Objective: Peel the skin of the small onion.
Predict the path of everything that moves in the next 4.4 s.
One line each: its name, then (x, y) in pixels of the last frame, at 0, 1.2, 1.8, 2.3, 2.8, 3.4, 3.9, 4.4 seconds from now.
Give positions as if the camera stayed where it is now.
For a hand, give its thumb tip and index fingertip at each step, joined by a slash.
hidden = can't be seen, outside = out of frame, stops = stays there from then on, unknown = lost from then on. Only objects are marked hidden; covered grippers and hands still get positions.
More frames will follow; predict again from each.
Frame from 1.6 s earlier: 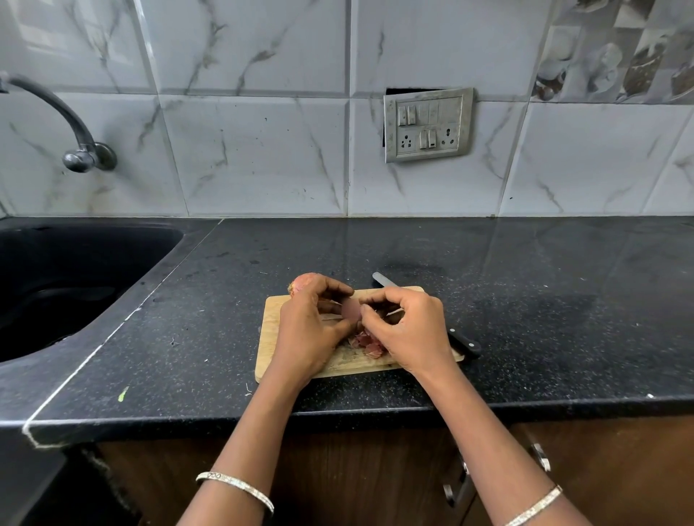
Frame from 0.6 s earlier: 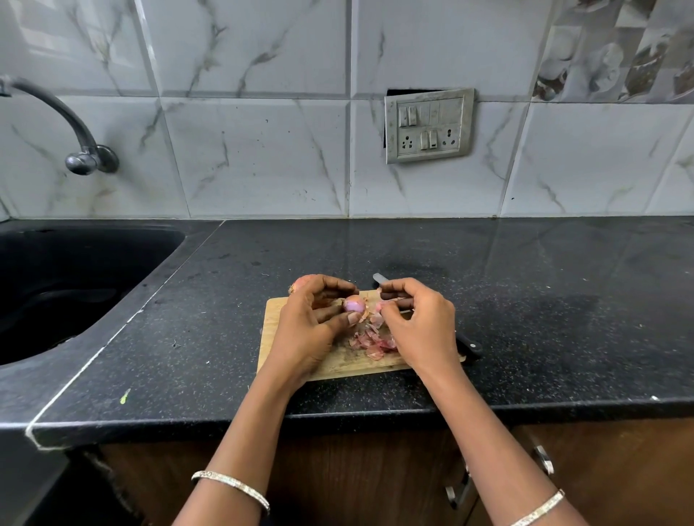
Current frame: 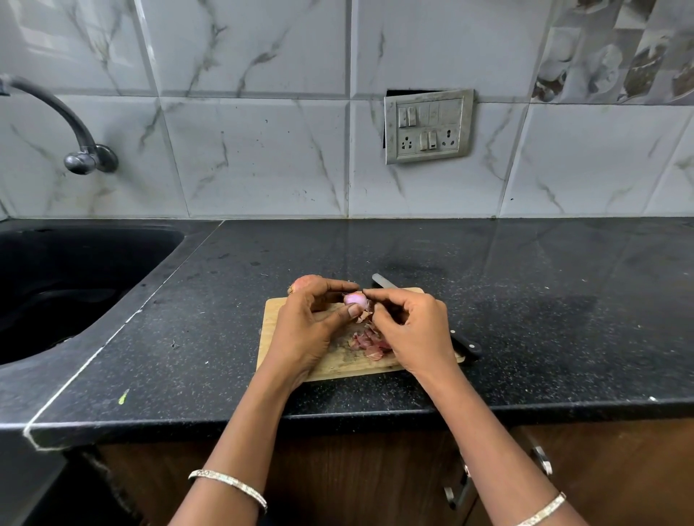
left hand: (361, 306)/(358, 287) (354, 310)/(355, 291) (358, 316)/(351, 292) (361, 321)/(356, 298) (365, 321)/(359, 301) (361, 319)/(354, 305) (362, 320)/(355, 305) (357, 320)/(350, 301)
right hand: (379, 305)/(364, 290) (379, 307)/(369, 284) (382, 303)/(377, 297) (361, 305)/(359, 294) (370, 307)/(362, 303) (364, 313)/(363, 312) (373, 305)/(379, 307) (358, 306)/(358, 296)

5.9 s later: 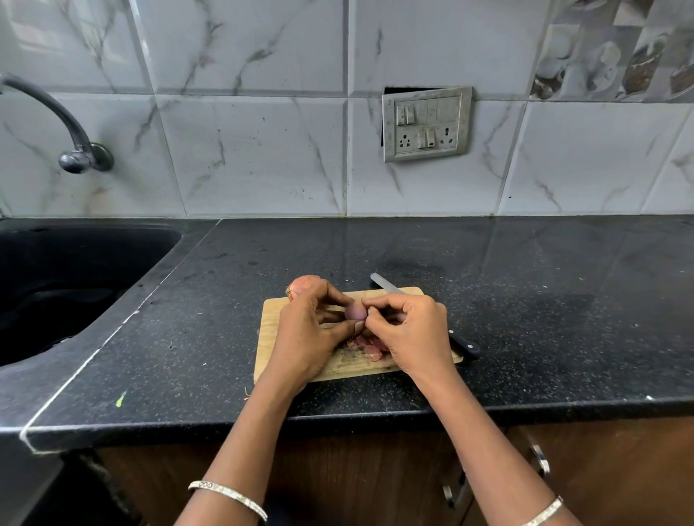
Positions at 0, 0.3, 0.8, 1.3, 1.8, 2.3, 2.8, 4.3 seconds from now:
right hand: (368, 310)/(361, 302) (359, 309)/(357, 303) (369, 307)/(371, 309) (379, 302)/(378, 290) (359, 302)/(358, 290) (361, 308)/(356, 302) stops

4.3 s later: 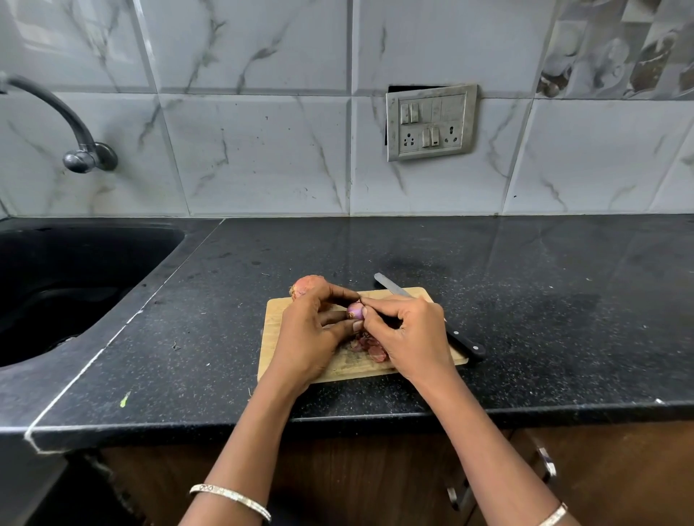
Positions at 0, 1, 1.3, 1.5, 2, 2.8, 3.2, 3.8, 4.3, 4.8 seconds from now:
right hand: (365, 307)/(357, 300) (372, 307)/(363, 297) (367, 310)/(361, 304) (364, 312)/(365, 310) (382, 302)/(384, 303) (364, 306)/(362, 296) (368, 307)/(365, 296) (368, 306)/(365, 303) (378, 302)/(376, 285) (365, 307)/(361, 298)

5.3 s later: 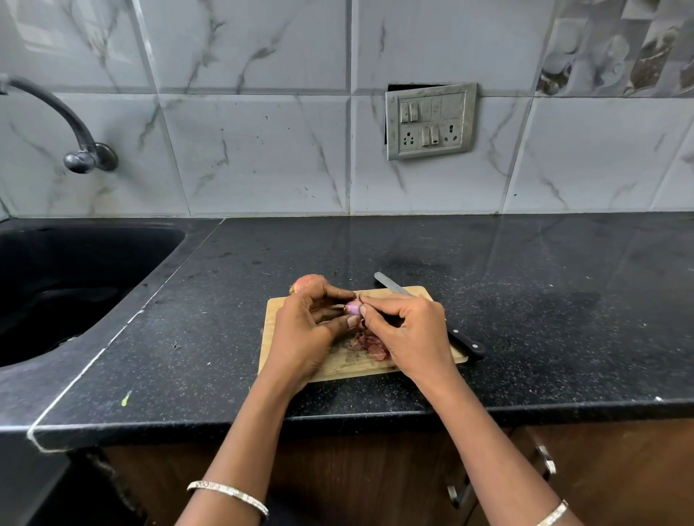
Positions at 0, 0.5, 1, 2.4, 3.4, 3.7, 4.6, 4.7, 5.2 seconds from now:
right hand: (361, 306)/(358, 297) (360, 306)/(358, 299) (361, 304)/(360, 306) (390, 297)/(388, 295) (363, 303)/(360, 303) (363, 309)/(358, 304) (381, 300)/(386, 302) (387, 299)/(390, 300) (386, 296)/(389, 297)

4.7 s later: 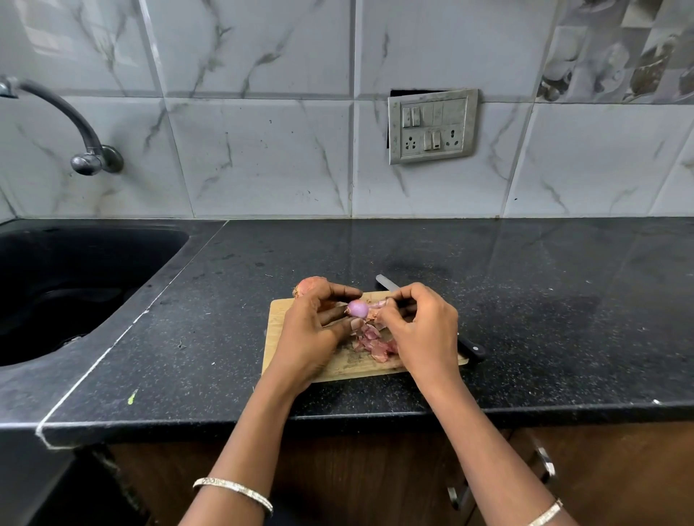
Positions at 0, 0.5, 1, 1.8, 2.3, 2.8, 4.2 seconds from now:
left hand: (364, 323)/(359, 295) (359, 311)/(356, 288) (359, 309)/(353, 292) (357, 307)/(361, 299) (356, 304)/(364, 298) (357, 307)/(364, 300) (362, 324)/(356, 294)
right hand: (388, 301)/(392, 303) (388, 298)/(391, 300) (390, 302)/(394, 289) (370, 306)/(365, 298) (372, 305)/(366, 300) (369, 306)/(367, 304) (393, 286)/(385, 283)

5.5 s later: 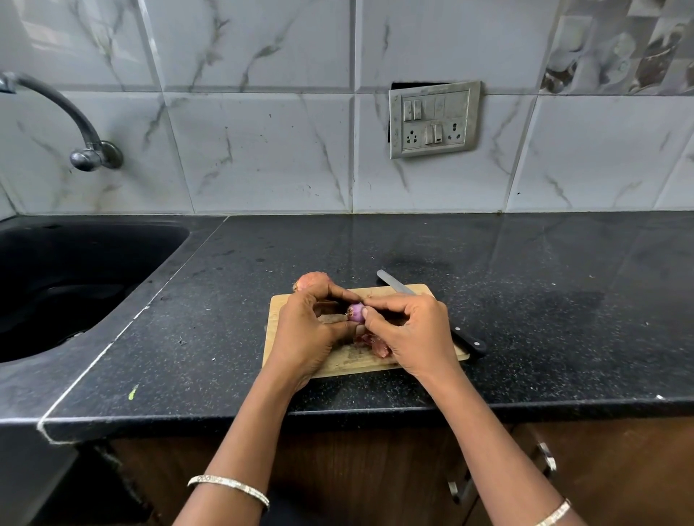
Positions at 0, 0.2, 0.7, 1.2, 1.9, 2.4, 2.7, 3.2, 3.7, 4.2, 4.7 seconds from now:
right hand: (362, 307)/(361, 298) (363, 308)/(362, 298) (366, 307)/(364, 298) (374, 307)/(367, 295) (371, 303)/(375, 309) (380, 301)/(381, 288) (359, 307)/(367, 286) (375, 307)/(368, 292) (364, 308)/(369, 291) (372, 304)/(374, 290) (382, 303)/(375, 293)

